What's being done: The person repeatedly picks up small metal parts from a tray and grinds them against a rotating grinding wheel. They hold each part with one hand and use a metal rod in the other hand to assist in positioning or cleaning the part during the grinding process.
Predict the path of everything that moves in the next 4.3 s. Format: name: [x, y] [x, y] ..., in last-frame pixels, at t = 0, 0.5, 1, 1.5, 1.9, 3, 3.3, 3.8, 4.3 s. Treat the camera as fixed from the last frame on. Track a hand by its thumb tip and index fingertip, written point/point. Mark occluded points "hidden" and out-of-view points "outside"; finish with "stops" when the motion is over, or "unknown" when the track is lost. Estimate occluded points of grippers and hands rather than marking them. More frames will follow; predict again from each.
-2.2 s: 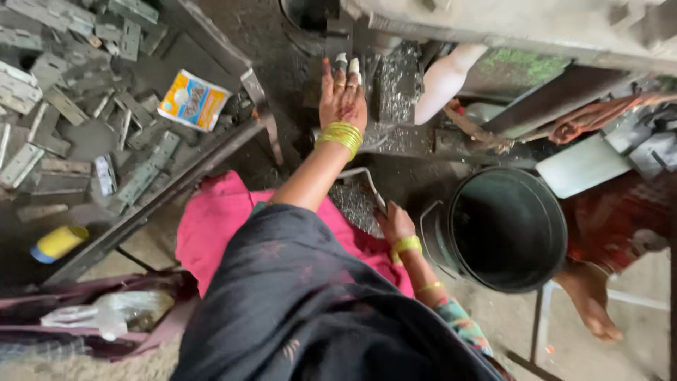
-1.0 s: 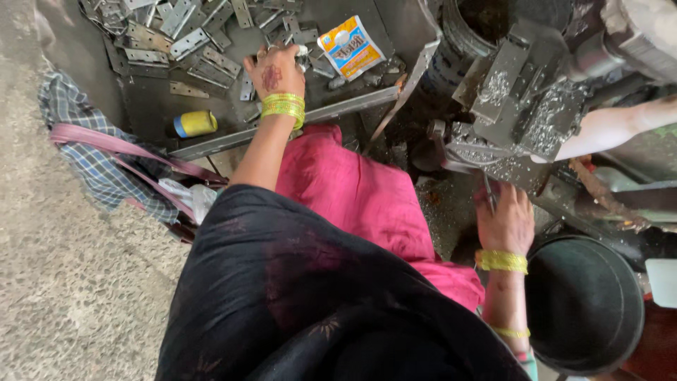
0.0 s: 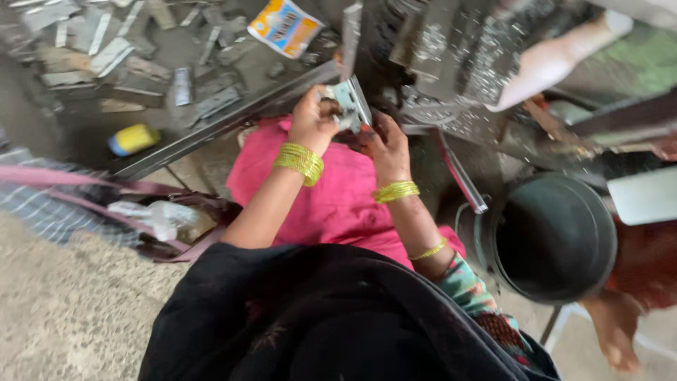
bent metal lever handle: [457, 169] [447, 154] [447, 154] [433, 170] [430, 174] [448, 152] [453, 141] [450, 138] [451, 144]
left hand: [337, 119]/[337, 90] [450, 96]/[450, 85] [446, 80]/[448, 65] [441, 64]/[437, 42] [447, 63]/[450, 37] [442, 68]/[448, 49] [446, 99]/[450, 90] [441, 91]/[444, 74] [446, 80]/[448, 52]
right hand: [365, 130]/[367, 114] [452, 165]/[476, 148] [441, 177]/[454, 164] [423, 187]/[436, 190] [425, 185]/[438, 192] [457, 166]/[475, 152] [465, 153]/[472, 140] [461, 154]/[467, 143] [457, 158]/[465, 144]

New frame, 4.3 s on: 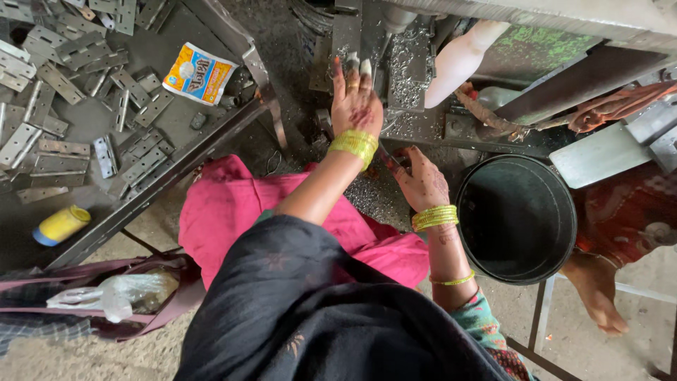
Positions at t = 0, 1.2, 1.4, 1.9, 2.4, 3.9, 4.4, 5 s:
bent metal lever handle: [386, 158] [384, 179] [384, 171] [386, 169] [387, 162] [380, 179] [392, 159] [382, 155]
left hand: [370, 96]/[366, 69] [363, 63]/[364, 34] [362, 77]/[361, 51] [365, 57]/[363, 24] [364, 90]/[367, 64] [355, 66]/[352, 47] [316, 100]/[316, 83] [145, 155]/[143, 144]
right hand: [396, 168]/[402, 153] [380, 191]/[396, 196] [384, 191]/[399, 194] [387, 190]/[402, 192] [391, 179]/[406, 176] [379, 197]/[393, 199] [396, 174]/[414, 169] [384, 168]/[394, 153]

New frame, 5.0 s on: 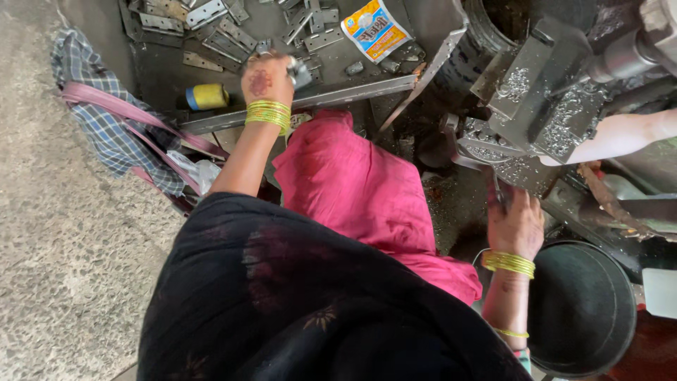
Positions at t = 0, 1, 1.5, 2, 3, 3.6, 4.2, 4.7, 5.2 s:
bent metal lever handle: [492, 185] [497, 203] [474, 207] [475, 206] [519, 191] [527, 192] [471, 205] [475, 205] [484, 200]
left hand: [289, 77]/[294, 67] [504, 126]/[507, 112] [508, 109]/[511, 95] [523, 94]/[530, 81] [509, 142]/[518, 133] [497, 131]/[489, 129] [514, 108]/[526, 85] [516, 112]/[532, 87] [527, 64]/[555, 39]
right hand: [488, 198]/[505, 190] [473, 217]/[495, 209] [454, 220]/[464, 228] [454, 218]/[464, 227] [517, 199]/[529, 190] [518, 199]/[525, 191] [453, 220]/[463, 227] [457, 219]/[466, 227] [464, 217]/[475, 227]

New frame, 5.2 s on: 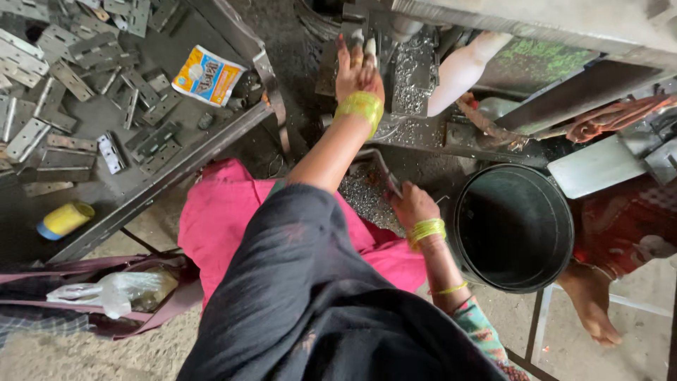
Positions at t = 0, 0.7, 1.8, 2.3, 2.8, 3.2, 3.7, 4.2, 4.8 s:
bent metal lever handle: [386, 176] [384, 182] [394, 158] [394, 158] [394, 158] [387, 165] [382, 187] [382, 185] [386, 177]
steel butt hinge: [156, 141] [156, 141] hidden [318, 149] hidden hidden hidden hidden hidden
left hand: [352, 47]/[361, 16] [360, 38]/[356, 9] [163, 127]/[160, 122] [306, 155]/[311, 142] [382, 115]/[382, 106] [370, 104]/[371, 83] [346, 62]/[355, 55] [366, 64]/[366, 49] [366, 66]/[366, 45]
right hand: [386, 196]/[401, 199] [381, 201]/[395, 200] [411, 147]/[418, 145] [330, 153]/[329, 139] [409, 154]/[417, 139] [391, 185]/[406, 176] [380, 205]/[392, 206] [382, 204]/[393, 206] [390, 196]/[405, 191]

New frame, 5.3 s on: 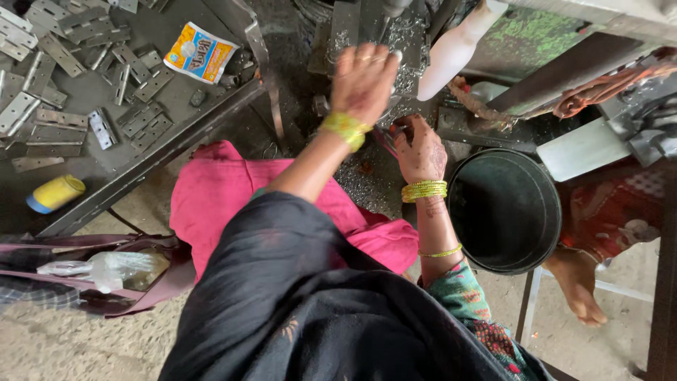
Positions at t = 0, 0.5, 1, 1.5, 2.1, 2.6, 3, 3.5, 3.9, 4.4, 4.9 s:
bent metal lever handle: [384, 139] [379, 132] [375, 169] [377, 166] [385, 158] [401, 128] [401, 128] [401, 128] [401, 128] [389, 145] [378, 170]
steel butt hinge: [154, 85] [154, 85] [154, 85] [154, 85] [154, 85] [154, 85] [198, 97] [256, 113] [334, 131] hidden hidden
left hand: [377, 82]/[382, 68] [359, 87]/[356, 71] [360, 72]/[360, 54] [360, 72]/[361, 52] [341, 64]/[344, 47] [127, 112]/[126, 103] [168, 82]/[164, 73] [238, 114]/[237, 101] [320, 122]/[322, 114] [367, 94]/[364, 85] [340, 60]/[337, 42]
right hand: [398, 134]/[401, 123] [393, 138]/[401, 125] [374, 185]/[386, 191] [375, 183]/[387, 187] [390, 176]/[403, 178] [408, 117]/[413, 112] [403, 118]/[409, 116] [275, 149]/[277, 114] [340, 139]/[342, 121] [396, 155]/[405, 149] [375, 186]/[389, 188]

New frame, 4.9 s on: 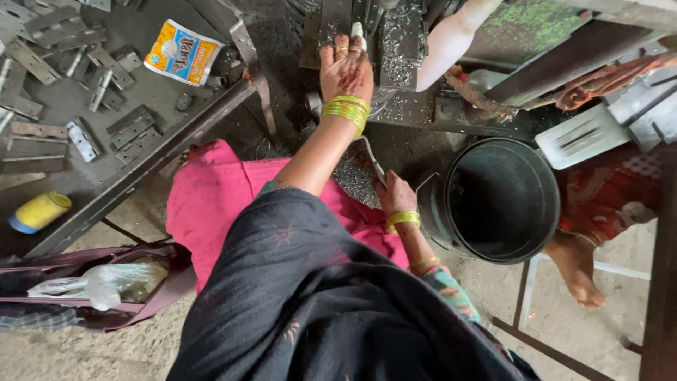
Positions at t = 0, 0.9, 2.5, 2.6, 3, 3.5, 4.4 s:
bent metal lever handle: [374, 164] [372, 163] [374, 132] [375, 134] [372, 163] [373, 162] [382, 145]
left hand: [331, 52]/[326, 33] [349, 50]/[345, 27] [358, 80]/[357, 62] [354, 81]/[355, 66] [357, 61]/[354, 37] [358, 55]/[356, 40] [228, 80]/[230, 71]
right hand: [373, 180]/[387, 182] [371, 180]/[384, 182] [389, 141]/[396, 129] [389, 142]/[396, 128] [367, 180]/[381, 184] [370, 180]/[384, 180] [393, 150]/[405, 139]

